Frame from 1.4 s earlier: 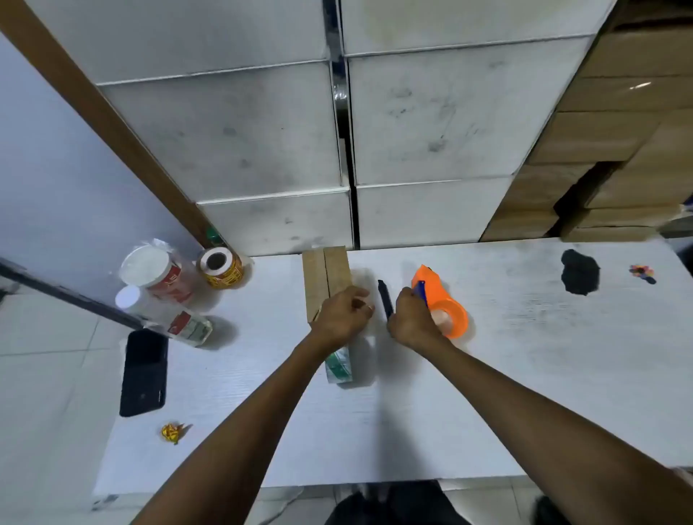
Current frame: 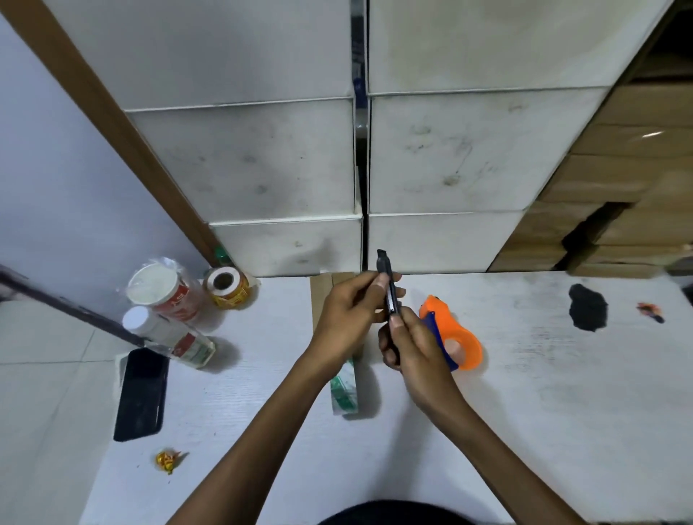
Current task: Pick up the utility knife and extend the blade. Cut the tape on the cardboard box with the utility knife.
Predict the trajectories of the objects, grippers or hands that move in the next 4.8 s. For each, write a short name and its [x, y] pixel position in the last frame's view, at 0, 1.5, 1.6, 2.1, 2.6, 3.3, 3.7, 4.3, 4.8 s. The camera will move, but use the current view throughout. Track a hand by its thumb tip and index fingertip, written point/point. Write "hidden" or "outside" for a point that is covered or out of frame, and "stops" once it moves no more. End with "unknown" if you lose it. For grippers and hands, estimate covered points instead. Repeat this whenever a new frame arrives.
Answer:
black utility knife: [391, 300] [393, 329] [397, 322] [385, 353] [372, 373] [364, 367] stops
left hand: [379, 277]/[398, 279] [382, 314]/[401, 317] [374, 315]/[390, 314] [326, 304]/[316, 287] [326, 317]/[310, 310] [324, 315]/[310, 308] [354, 387]/[347, 388] [353, 391]/[335, 326] [353, 397]/[328, 324]
right hand: [389, 315]/[379, 329] [396, 345]/[387, 361] [402, 343]/[396, 355] [387, 360]/[393, 369] [368, 376]/[365, 367] [362, 367]/[359, 366] [361, 369]/[358, 364] [361, 368]/[359, 364] [363, 367]/[363, 369]

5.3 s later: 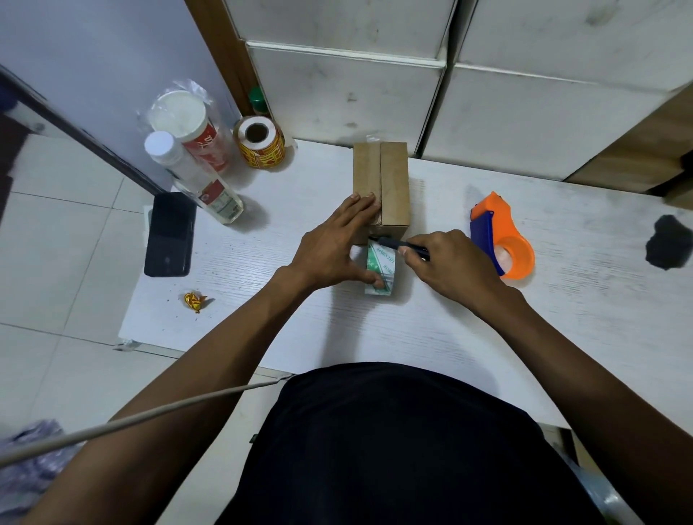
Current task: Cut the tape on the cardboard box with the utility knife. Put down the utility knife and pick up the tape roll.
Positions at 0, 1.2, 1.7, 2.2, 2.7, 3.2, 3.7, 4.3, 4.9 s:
black utility knife: [410, 249] [464, 247] [454, 268] [453, 263] [463, 217] [448, 269] [455, 259] stops
green and white clear tape roll: [380, 268] [381, 266] [382, 265] [382, 265] [382, 264] [383, 264] [383, 264] [380, 273] [393, 262]
left hand: [382, 276]/[373, 197] [386, 284]/[365, 198] [389, 284]/[364, 260] [390, 279]/[383, 264] [389, 278]/[383, 265] [390, 277]/[385, 267] [386, 266]/[384, 276] [382, 286]/[380, 288] [385, 285]/[389, 279]
right hand: [403, 243]/[406, 247] [465, 250]/[470, 261] [449, 271]/[458, 281] [445, 271]/[460, 275] [462, 230]/[459, 231] [447, 268]/[449, 274] [403, 195]/[403, 172] [364, 192]/[373, 160] [400, 277]/[393, 265]

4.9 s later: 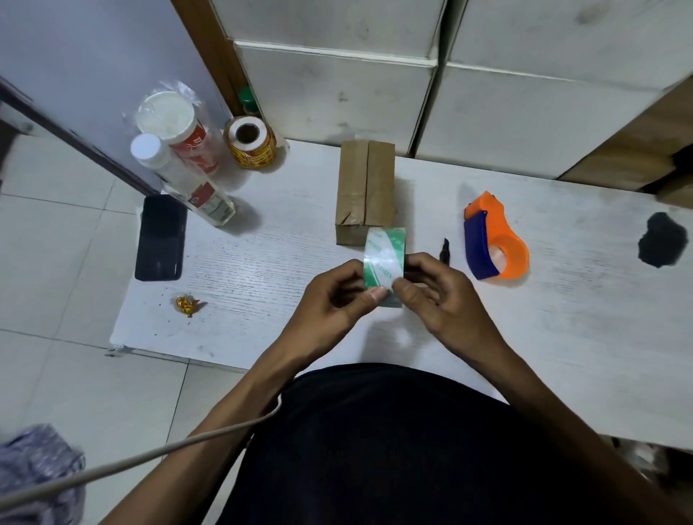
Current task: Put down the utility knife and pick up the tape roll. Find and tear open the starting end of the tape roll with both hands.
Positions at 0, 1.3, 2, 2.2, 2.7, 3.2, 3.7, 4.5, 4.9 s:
green and white clear tape roll: [384, 265] [405, 286] [432, 313] [438, 314] [439, 308] [431, 303] [423, 269] [426, 271] [420, 269]
left hand: [378, 288]/[381, 282] [409, 274]/[408, 262] [363, 190]/[363, 165] [384, 214]/[378, 194] [369, 215]/[374, 187] [373, 225]/[374, 188] [430, 252]/[429, 206] [414, 258]/[405, 240] [384, 252]/[393, 249]
right hand: [392, 282]/[385, 268] [413, 312]/[397, 294] [437, 319]/[428, 312] [443, 319]/[436, 311] [445, 312]/[436, 306] [435, 310]/[428, 304] [429, 287]/[419, 271] [427, 289]/[415, 279] [416, 294]/[410, 281]

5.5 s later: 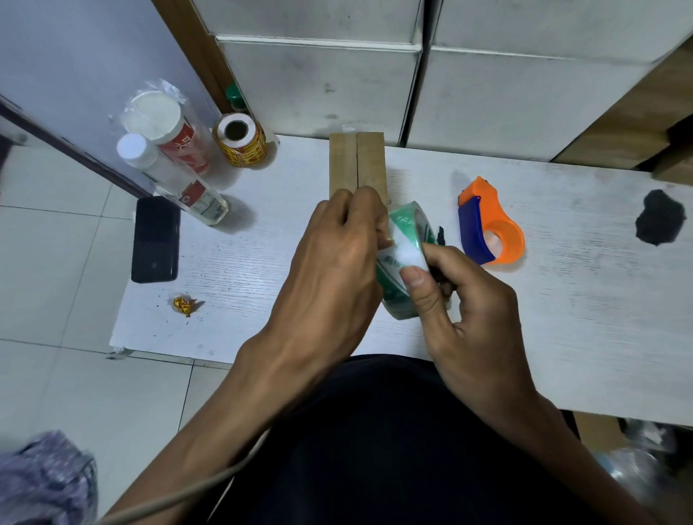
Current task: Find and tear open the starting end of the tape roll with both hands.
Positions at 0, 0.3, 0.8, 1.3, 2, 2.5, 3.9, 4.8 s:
green and white clear tape roll: [408, 260] [405, 255] [426, 240] [426, 235] [411, 240] [431, 240] [414, 243] [415, 248]
left hand: [358, 256]/[380, 234] [355, 238]/[374, 222] [384, 230]/[386, 230] [391, 224]/[388, 217] [358, 233]/[370, 234] [402, 225]/[391, 200] [348, 208]/[368, 229] [372, 210]/[378, 218]
right hand: [412, 263]/[402, 263] [407, 251]/[401, 245] [415, 257]/[417, 240] [415, 256]/[420, 237] [409, 250]/[414, 240] [422, 251]/[427, 245] [411, 233]/[405, 232] [395, 243]/[399, 251]

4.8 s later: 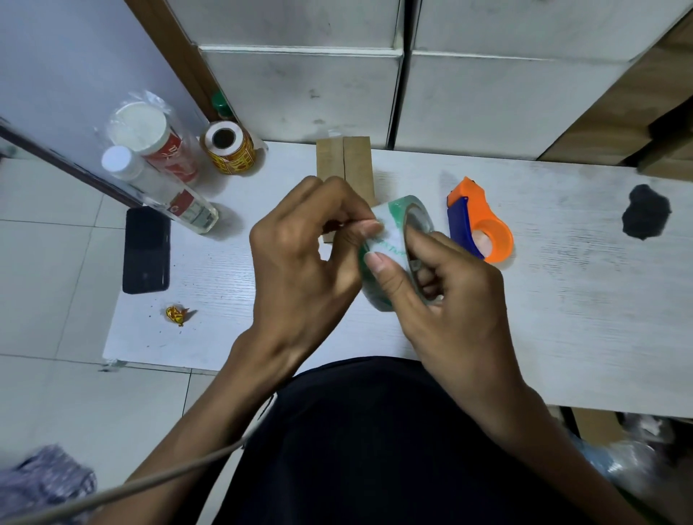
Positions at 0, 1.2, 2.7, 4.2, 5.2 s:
green and white clear tape roll: [396, 253] [382, 250] [396, 234] stops
left hand: [353, 217]/[358, 225] [389, 198]/[385, 202] [375, 204]/[379, 226] [392, 252]/[379, 254] [404, 254]/[359, 226]
right hand: [376, 250]/[382, 256] [380, 256]/[428, 193] [395, 249]/[441, 197] [406, 274]/[436, 181] [402, 260]/[440, 176]

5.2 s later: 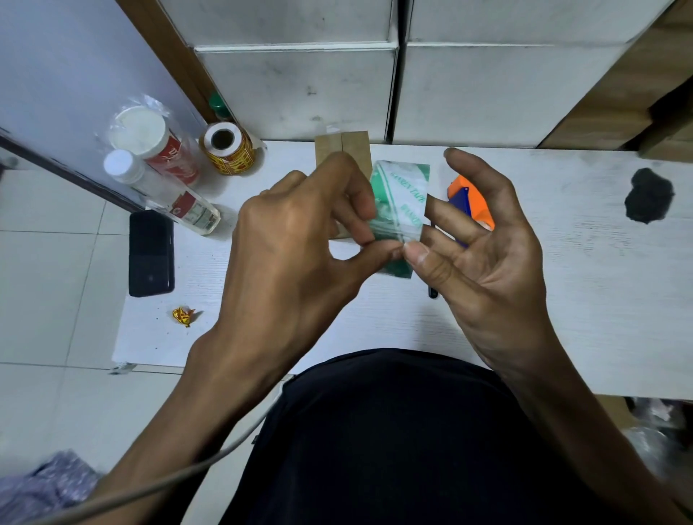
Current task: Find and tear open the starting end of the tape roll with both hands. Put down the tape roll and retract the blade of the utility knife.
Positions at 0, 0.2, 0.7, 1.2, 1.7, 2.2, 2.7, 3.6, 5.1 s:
green and white clear tape roll: [396, 219] [395, 222] [394, 240] [391, 242] [386, 260] [365, 283] [374, 273] [382, 249] [554, 196]
left hand: [407, 242]/[362, 215] [417, 246]/[337, 182] [394, 245]/[354, 142] [400, 272]/[357, 161] [401, 278]/[361, 175] [359, 206]/[336, 183] [394, 267]/[330, 182] [407, 232]/[395, 199] [429, 246]/[438, 248]
right hand: [406, 248]/[440, 163] [407, 254]/[441, 163] [412, 249]/[437, 171] [404, 279]/[426, 179] [395, 295]/[419, 185] [379, 326]/[405, 200] [379, 312]/[416, 186] [383, 293]/[420, 191] [528, 228]/[577, 167]

